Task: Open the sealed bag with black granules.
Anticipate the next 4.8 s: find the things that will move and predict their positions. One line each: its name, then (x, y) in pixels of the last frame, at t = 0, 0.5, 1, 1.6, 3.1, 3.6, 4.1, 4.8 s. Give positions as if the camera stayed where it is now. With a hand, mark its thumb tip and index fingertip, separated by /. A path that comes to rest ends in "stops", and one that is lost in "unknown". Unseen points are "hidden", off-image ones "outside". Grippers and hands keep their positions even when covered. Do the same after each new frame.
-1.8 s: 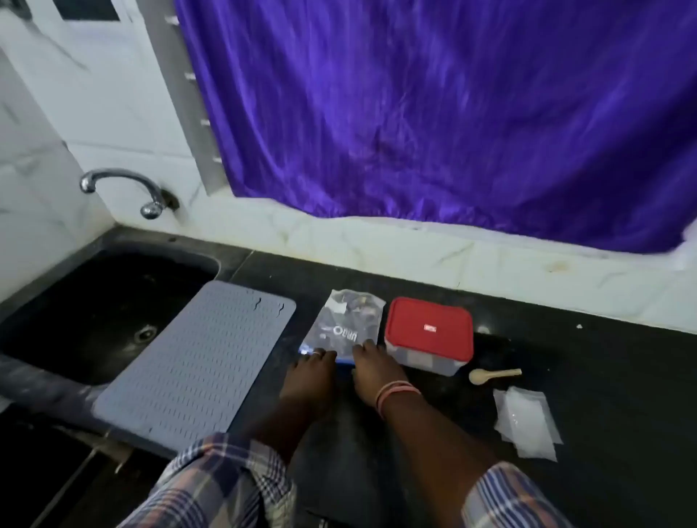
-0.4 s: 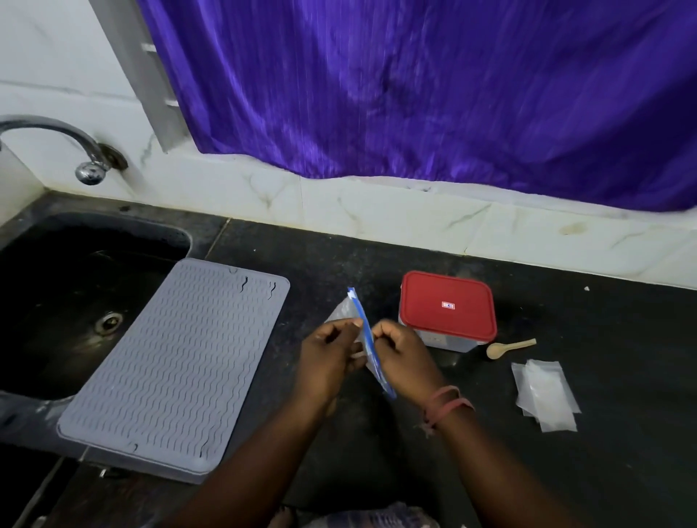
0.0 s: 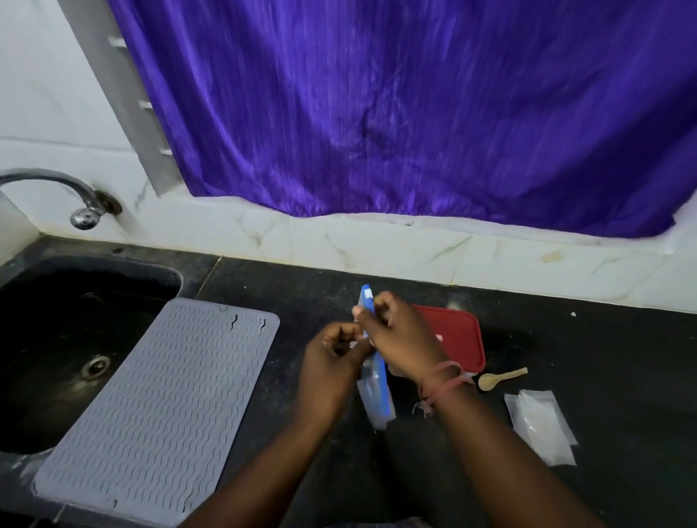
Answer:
clear zip bag with blue seal and black granules: (374, 376) (374, 337) (327, 303) (364, 347) (363, 366) (356, 407) (373, 421) (357, 394)
left hand: (367, 340)/(370, 334) (343, 271)/(351, 270) (278, 250)/(287, 252) (346, 322)/(347, 316) (342, 349)/(352, 361) (334, 391)/(355, 393) (350, 383)/(356, 388) (331, 389)/(342, 379)
right hand: (356, 304)/(366, 321) (352, 274)/(360, 276) (383, 309)/(393, 314) (377, 344)/(385, 346) (388, 378)/(387, 378) (378, 411)/(362, 401) (366, 388)/(356, 397) (373, 381)/(359, 382)

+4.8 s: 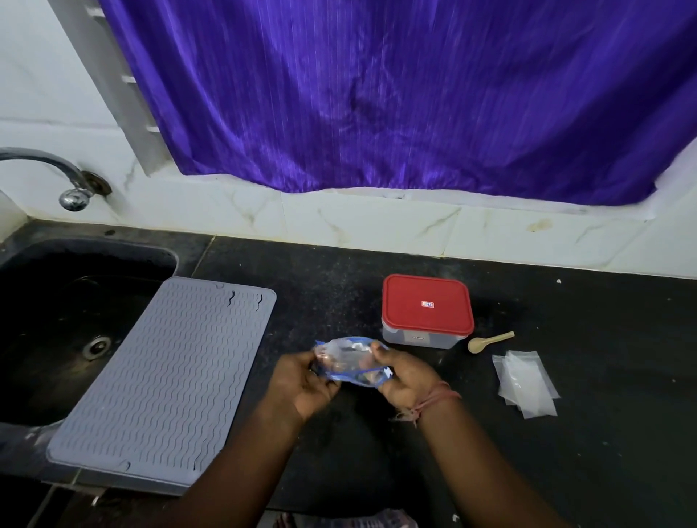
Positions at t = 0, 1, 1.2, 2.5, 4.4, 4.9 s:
clear zip bag with blue seal and black granules: (352, 361) (352, 385) (355, 389) (358, 392) (356, 391) (352, 378)
left hand: (327, 357)/(338, 348) (344, 379)/(340, 380) (338, 375)/(341, 379) (329, 377)/(327, 375) (359, 399)/(345, 387) (340, 388)/(340, 377)
right hand: (367, 348)/(353, 351) (362, 375)/(353, 366) (365, 375)/(347, 377) (371, 384)/(351, 384) (374, 365)/(371, 366) (366, 378)/(369, 348)

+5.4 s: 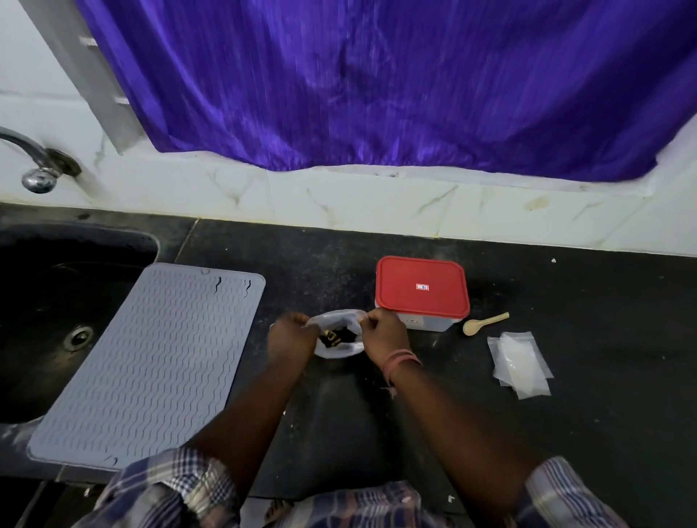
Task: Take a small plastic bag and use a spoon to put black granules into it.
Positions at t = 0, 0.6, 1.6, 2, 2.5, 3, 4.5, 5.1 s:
small clear plastic bag: (523, 366) (531, 364) (537, 370) (528, 379) (537, 385) (540, 385) (441, 358) (436, 337)
left hand: (315, 327)/(312, 324) (422, 354)/(436, 352) (485, 371)/(483, 374) (491, 383)/(494, 383) (494, 387)/(495, 389) (486, 385)/(487, 388) (421, 350)/(421, 347) (409, 334)/(414, 340)
right hand: (363, 318)/(361, 325) (482, 354)/(493, 354) (530, 392)/(522, 394) (515, 399)/(512, 393) (523, 402)/(523, 404) (527, 408)/(524, 407) (423, 357)/(414, 363) (422, 336)/(416, 338)

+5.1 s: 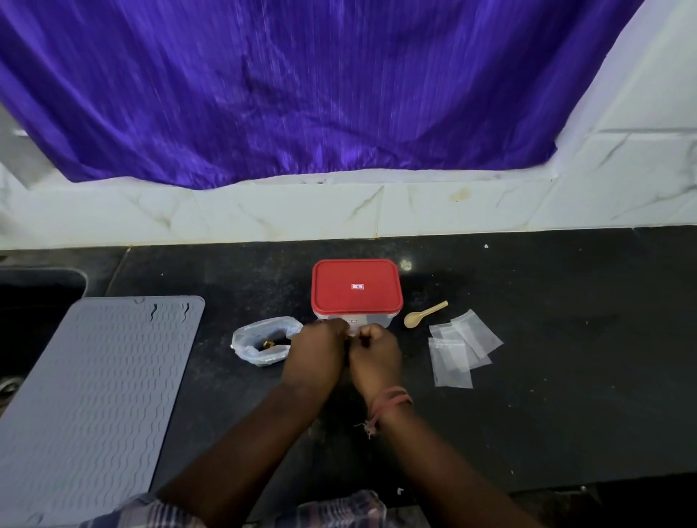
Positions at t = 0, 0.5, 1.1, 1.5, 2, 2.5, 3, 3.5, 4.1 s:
small clear plastic bag: (352, 334) (328, 351) (329, 361) (276, 385) (244, 406) (257, 402) (251, 393) (232, 386) (240, 363)
small wooden spoon: (425, 314) (425, 314) (419, 313) (411, 321) (285, 331) (282, 350) (290, 345) (295, 347) (269, 347)
left hand: (337, 335)/(343, 340) (309, 332)/(321, 335) (298, 343)/(311, 340) (264, 340)/(271, 346) (241, 334)/(235, 363) (262, 354)/(262, 364) (256, 331)/(256, 350) (235, 360)/(237, 361) (239, 349)/(246, 350)
right hand: (352, 335)/(346, 338) (369, 321)/(362, 326) (438, 310)/(432, 305) (425, 339)/(424, 328) (296, 336)/(291, 332) (286, 351)/(287, 345) (301, 343)/(297, 349) (310, 352)/(308, 361) (285, 347)/(274, 345)

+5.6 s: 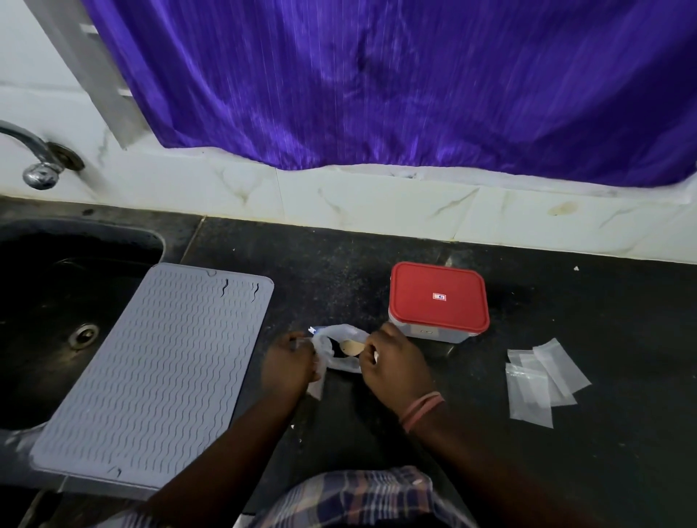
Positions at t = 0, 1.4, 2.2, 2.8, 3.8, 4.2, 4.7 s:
small clear plastic bag: (317, 379) (343, 389) (350, 384) (342, 381) (347, 376) (345, 369) hidden
small wooden spoon: (358, 349) (366, 341) (370, 344) (389, 344) (363, 360) (359, 355) (384, 345)
left hand: (308, 347)/(316, 342) (340, 364)/(348, 366) (348, 364)/(353, 362) (343, 356)/(348, 356) (350, 352)/(348, 345) (332, 350)/(342, 350) (342, 340)/(341, 325)
right hand: (368, 350)/(371, 354) (377, 349)/(373, 341) (375, 341)/(378, 347) (400, 341)/(396, 352) (372, 377)/(371, 368) (371, 375)/(366, 364) (394, 362)/(390, 349)

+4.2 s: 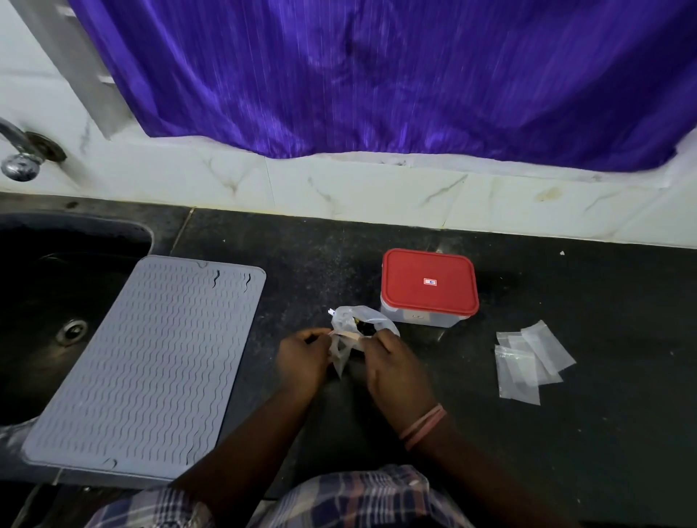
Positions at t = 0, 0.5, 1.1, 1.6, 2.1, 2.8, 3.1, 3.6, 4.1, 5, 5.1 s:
clear zip bag with blue seal and black granules: (364, 323) (364, 323) (359, 309) (361, 317) (359, 325) stops
small clear plastic bag: (340, 354) hidden hidden hidden (338, 359) (344, 367) (338, 364) (336, 349) (365, 282) (376, 283) (372, 284)
small wooden spoon: (353, 340) (377, 330) (363, 318) (382, 323) (375, 331) (349, 349) (388, 325) (359, 324) (382, 325) stops
left hand: (327, 336)/(336, 335) (336, 326)/(334, 312) (341, 343)/(345, 301) (340, 343)/(337, 299) (331, 341)/(333, 337) (330, 348)/(339, 343) (326, 346)/(335, 344) (330, 326)/(342, 324) (365, 287)/(365, 270) (382, 263)/(383, 274) (379, 263)/(376, 279)
right hand: (365, 358)/(360, 348) (388, 346)/(383, 334) (370, 323)/(367, 329) (394, 330)/(387, 327) (392, 337)/(386, 338) (357, 375)/(356, 364) (402, 334)/(396, 333) (370, 323)/(365, 310) (388, 263)/(389, 270) (390, 268)/(382, 271) (385, 268)/(376, 269)

